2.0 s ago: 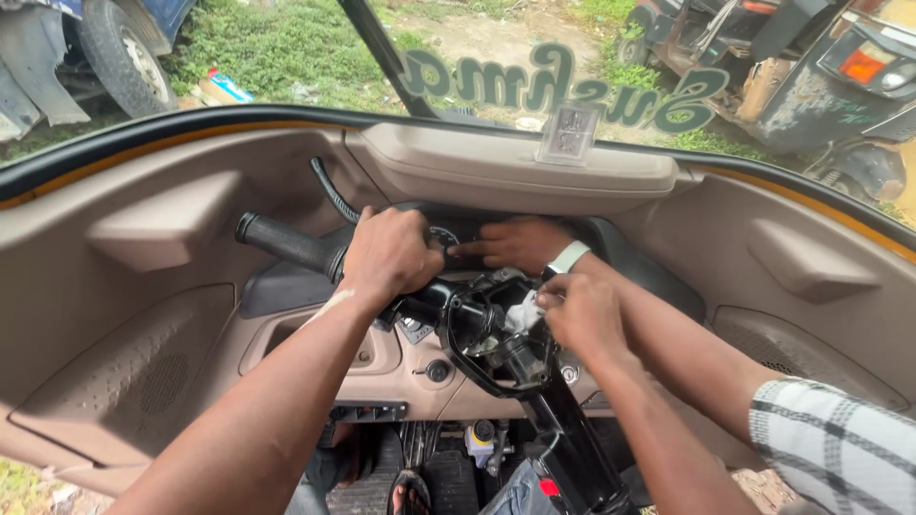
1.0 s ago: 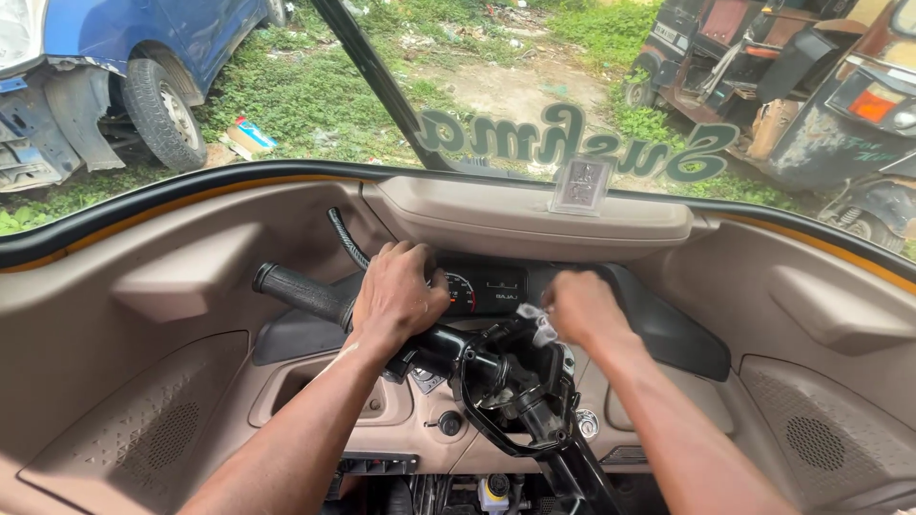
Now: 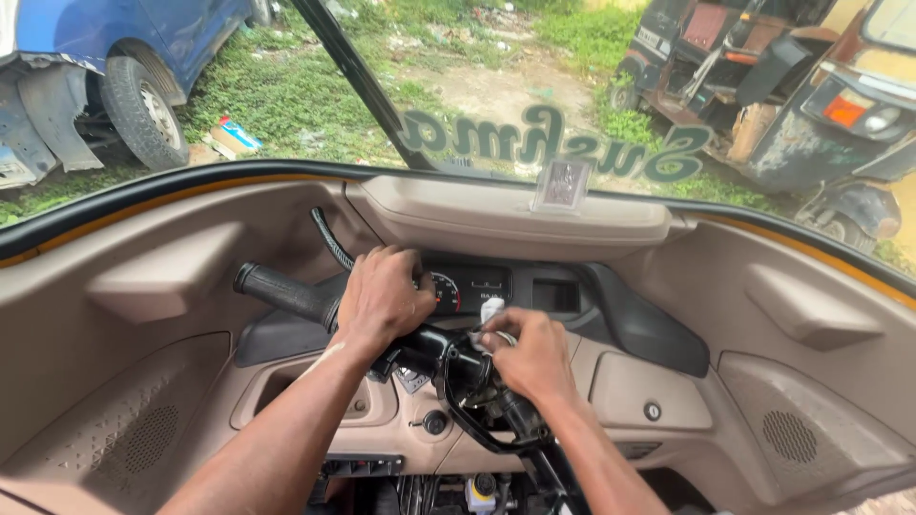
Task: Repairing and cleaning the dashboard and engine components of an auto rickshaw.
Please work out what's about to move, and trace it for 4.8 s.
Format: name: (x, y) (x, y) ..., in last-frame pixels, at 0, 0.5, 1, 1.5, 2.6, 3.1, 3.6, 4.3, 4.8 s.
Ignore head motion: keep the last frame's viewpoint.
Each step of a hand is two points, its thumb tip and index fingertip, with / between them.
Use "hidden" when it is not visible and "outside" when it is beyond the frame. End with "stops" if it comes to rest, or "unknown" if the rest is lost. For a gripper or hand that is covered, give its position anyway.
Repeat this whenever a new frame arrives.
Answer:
white cleaning rag: (491, 313) (499, 323) (481, 334) (475, 330) (467, 346) (469, 373) (465, 344) (457, 365) (449, 411)
right hand: (481, 342)/(483, 328) (494, 331)/(498, 324) (483, 336)/(497, 323) (471, 348)/(475, 341) (466, 374)/(472, 345) (397, 428)/(456, 417) (457, 359)/(458, 389) (433, 375)/(465, 356) (433, 412)/(457, 400)

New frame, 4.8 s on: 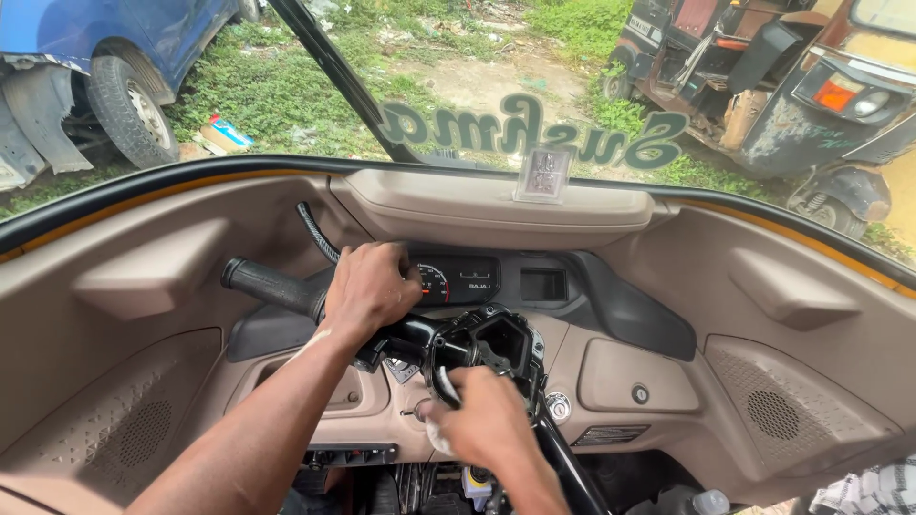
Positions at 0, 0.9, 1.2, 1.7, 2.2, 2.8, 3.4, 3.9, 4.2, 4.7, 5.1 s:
white cleaning rag: (441, 408) (457, 340) (476, 350) (517, 377) (522, 363) (524, 374) (534, 383) (521, 392) (508, 396) (494, 418) (506, 394)
right hand: (424, 409)/(449, 397) (465, 370)/(463, 336) (492, 340)/(493, 320) (522, 388)/(532, 384) (533, 380)/(539, 377) (521, 401)/(528, 398) (545, 386)/(544, 374) (520, 398)/(518, 389) (507, 403)/(504, 392) (505, 416)/(496, 405) outside/(485, 405)

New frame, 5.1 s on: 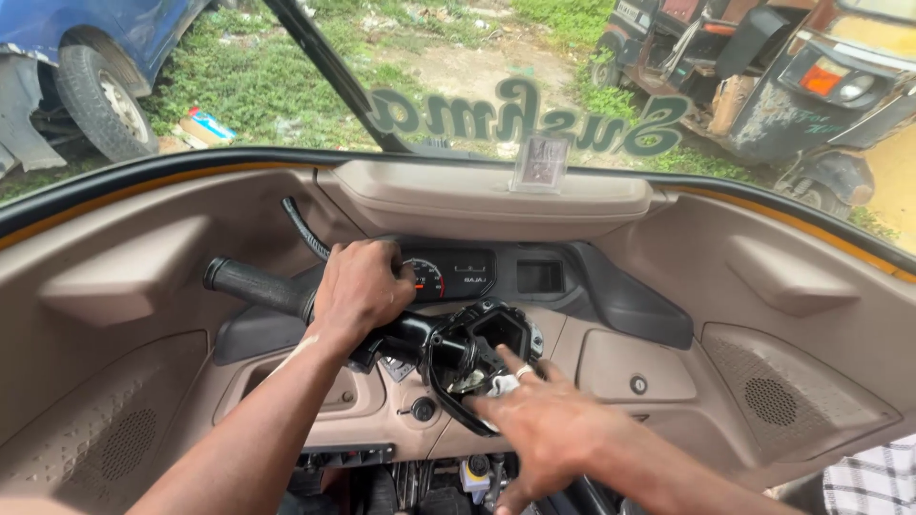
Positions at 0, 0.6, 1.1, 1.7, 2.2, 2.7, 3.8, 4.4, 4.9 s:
white cleaning rag: (501, 388) (534, 340) (492, 381) (486, 401) (493, 390) (520, 379) (528, 356) (496, 368) (506, 367)
right hand: outside/(480, 398) (554, 369)/(536, 350) (462, 451)/(482, 413) (513, 414)/(476, 401) (550, 395)/(500, 406) (559, 391)/(542, 376) (527, 357)/(541, 349) (495, 390)/(523, 345) (503, 372)/(527, 332)

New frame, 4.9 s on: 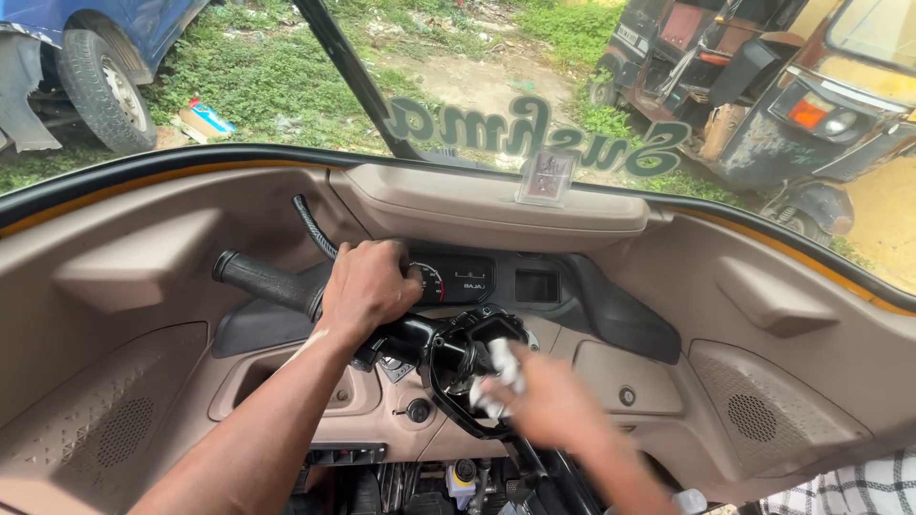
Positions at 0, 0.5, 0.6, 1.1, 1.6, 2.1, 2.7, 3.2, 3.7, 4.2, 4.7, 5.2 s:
white cleaning rag: (499, 376) (487, 370) (483, 371) (526, 343) (505, 383) (529, 384) (538, 344) (529, 350) (526, 332) (503, 376) (515, 397) (427, 383)
right hand: (497, 381)/(521, 342) (487, 396)/(517, 364) (484, 393)/(513, 365) (518, 363)/(529, 358) (496, 411)/(518, 401) (545, 386)/(520, 376) (562, 346)/(546, 347) (528, 363)/(539, 362) (515, 345)/(529, 328) (453, 468)/(471, 377) (519, 403)/(496, 368) (416, 411)/(435, 335)

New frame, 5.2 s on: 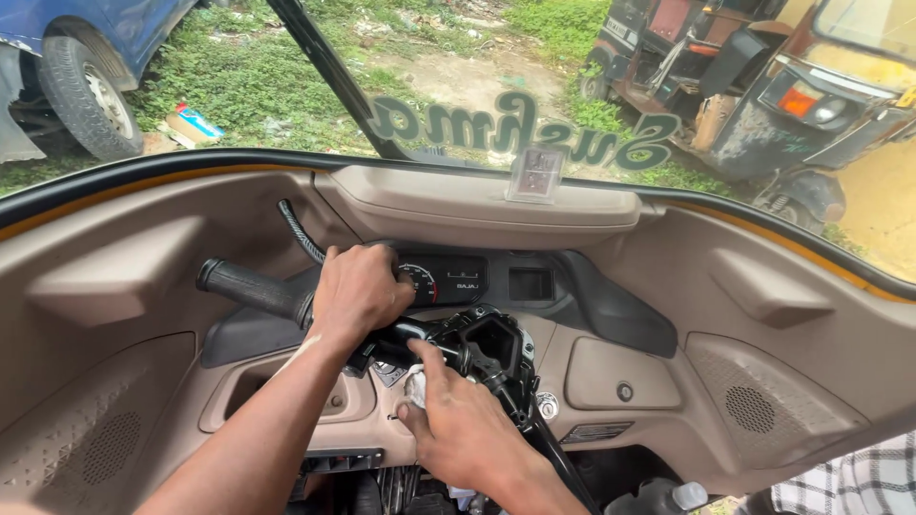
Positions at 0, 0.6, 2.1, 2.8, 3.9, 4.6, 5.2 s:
white cleaning rag: (417, 386) (443, 413) (532, 351) (460, 377) (484, 363) (494, 316) (454, 346)
left hand: (398, 277)/(390, 278) (398, 276)/(392, 276) (407, 287)/(394, 288) (411, 288)/(399, 288) (418, 281)/(403, 286) (423, 282)/(409, 287) (415, 277)/(403, 279)
right hand: (406, 414)/(424, 337) (446, 425)/(447, 402) (533, 383)/(536, 360) (406, 429)/(445, 401) (507, 353)/(510, 359) (490, 319)/(493, 296) (477, 368)/(472, 334)

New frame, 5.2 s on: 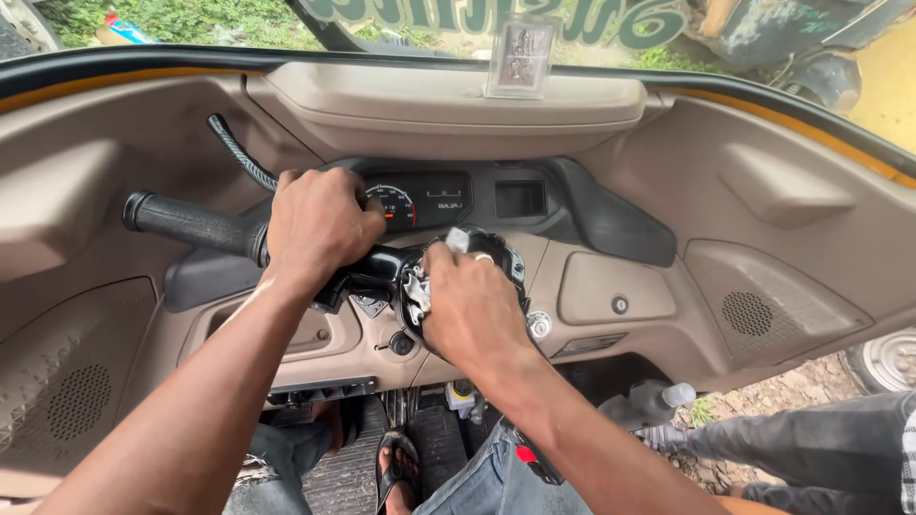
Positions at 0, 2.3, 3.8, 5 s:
white cleaning rag: (422, 283) hidden hidden (429, 385)

